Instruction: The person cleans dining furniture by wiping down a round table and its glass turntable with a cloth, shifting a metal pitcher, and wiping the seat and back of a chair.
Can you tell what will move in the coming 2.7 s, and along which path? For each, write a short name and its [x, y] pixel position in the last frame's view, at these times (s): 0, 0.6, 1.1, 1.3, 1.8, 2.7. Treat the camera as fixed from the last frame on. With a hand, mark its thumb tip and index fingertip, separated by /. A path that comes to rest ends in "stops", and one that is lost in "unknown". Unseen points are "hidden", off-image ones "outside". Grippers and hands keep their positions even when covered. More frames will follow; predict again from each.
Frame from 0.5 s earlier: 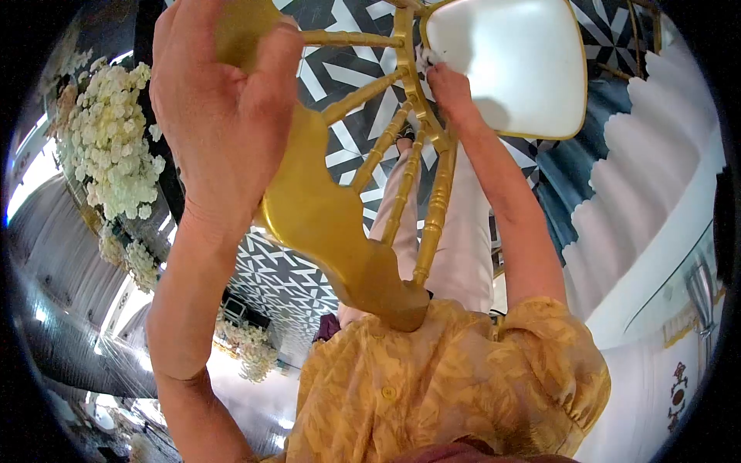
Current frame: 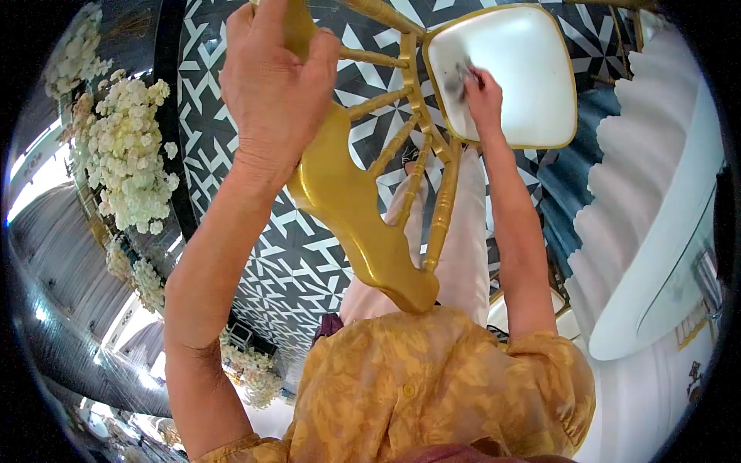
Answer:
small grey cloth: [460, 79] [420, 68] [405, 40] [443, 61] [433, 66] [420, 110]
right hand: [463, 79]/[464, 71] [435, 75]/[420, 63] [420, 55]/[411, 40] [449, 63]/[441, 49] [438, 62]/[431, 53] [421, 97]/[418, 88]

